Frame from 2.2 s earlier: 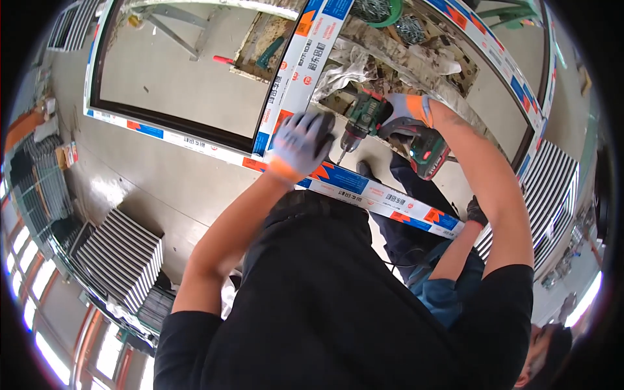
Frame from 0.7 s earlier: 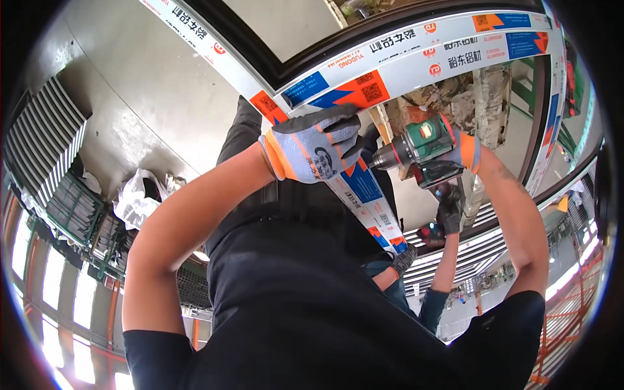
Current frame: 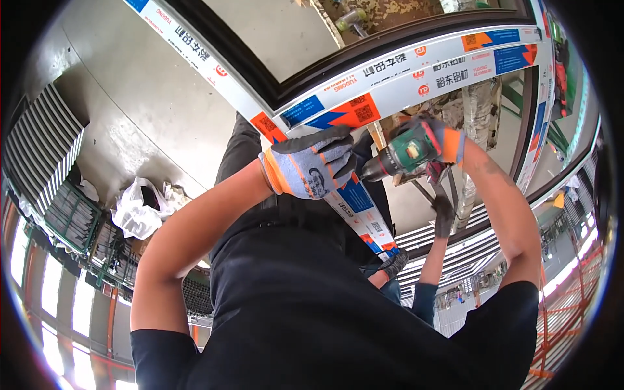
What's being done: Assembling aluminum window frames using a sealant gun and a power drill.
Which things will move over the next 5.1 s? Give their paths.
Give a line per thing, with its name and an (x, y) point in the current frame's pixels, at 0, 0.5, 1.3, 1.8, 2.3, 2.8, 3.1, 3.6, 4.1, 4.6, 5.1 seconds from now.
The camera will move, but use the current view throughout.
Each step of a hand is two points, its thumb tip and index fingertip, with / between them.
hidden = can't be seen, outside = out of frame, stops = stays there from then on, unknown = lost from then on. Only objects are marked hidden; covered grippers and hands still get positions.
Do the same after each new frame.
large aluminum window frame with printed protective tape: (429, 68) (429, 68) (429, 68) (429, 68) (429, 68) (429, 68) (429, 68) (429, 68) (429, 68) (429, 68) outside
left hand: (331, 171)/(347, 157) (329, 171)/(343, 158) (331, 168)/(342, 157) (262, 151)/(280, 140) (77, 63)/(78, 55) (78, 114)/(80, 113) (67, 78)/(71, 80) unknown
right hand: (404, 158)/(396, 148) (395, 160)/(394, 150) (399, 63)/(405, 61) (435, 121)/(448, 122) outside unknown

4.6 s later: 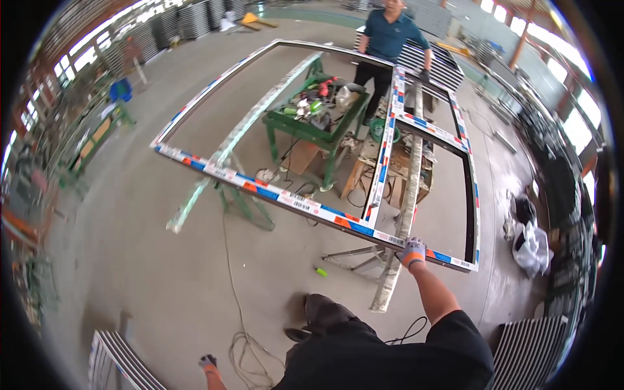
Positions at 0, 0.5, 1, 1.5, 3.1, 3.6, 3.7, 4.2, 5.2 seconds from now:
large aluminum window frame with printed protective tape: (341, 132) (347, 142) (323, 123) (280, 79) (428, 153) (373, 135) (368, 141) (359, 150) (348, 154)
left hand: (202, 352)/(207, 352) (249, 223)/(261, 227) (237, 189)/(253, 187) (172, 143)/(187, 133) (511, 74)/(518, 71) (313, 204)/(330, 176) (273, 194)/(280, 166) (242, 207)/(243, 191) (172, 302)/(172, 302)
right hand: (401, 253)/(410, 244) (373, 249)/(382, 245) (367, 243)/(372, 239) (272, 179)/(276, 170) (481, 117)/(470, 81) (364, 242)/(363, 231) (368, 247)/(363, 238) (364, 267)/(358, 257) (220, 194)/(227, 195)

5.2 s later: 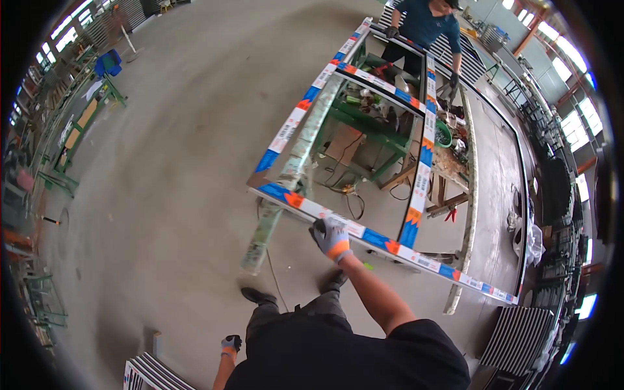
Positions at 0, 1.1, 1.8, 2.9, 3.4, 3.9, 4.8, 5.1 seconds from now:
large aluminum window frame with printed protective tape: (414, 161) (411, 138) stops
stained white rag: hidden hidden hidden (372, 67) (366, 92) (376, 41) (346, 64) (339, 74)
left hand: (235, 335)/(236, 336) (152, 246)/(152, 247) (214, 81)/(213, 83) (344, 52)/(350, 54) (358, 93)/(361, 98) (367, 47)/(377, 50) (328, 49)/(333, 51) (355, 40)/(359, 40)
right hand: (317, 227)/(323, 226) (326, 208)/(327, 217) (300, 184)/(306, 193) (322, 104)/(322, 110) (319, 106)/(321, 110) (317, 108)/(320, 113) (345, 72)/(345, 74) (337, 79)/(339, 81)

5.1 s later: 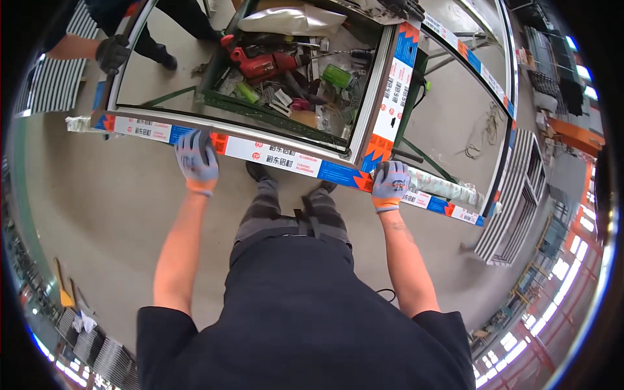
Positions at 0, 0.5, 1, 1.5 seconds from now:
stained white rag: (386, 172) (374, 142) (289, 129) (314, 140)
left hand: (205, 141)/(205, 129) (213, 121)/(215, 100) stops
right hand: (381, 169)/(384, 165) (372, 147)/(377, 139) (271, 155)/(275, 148) (297, 158)/(301, 150)

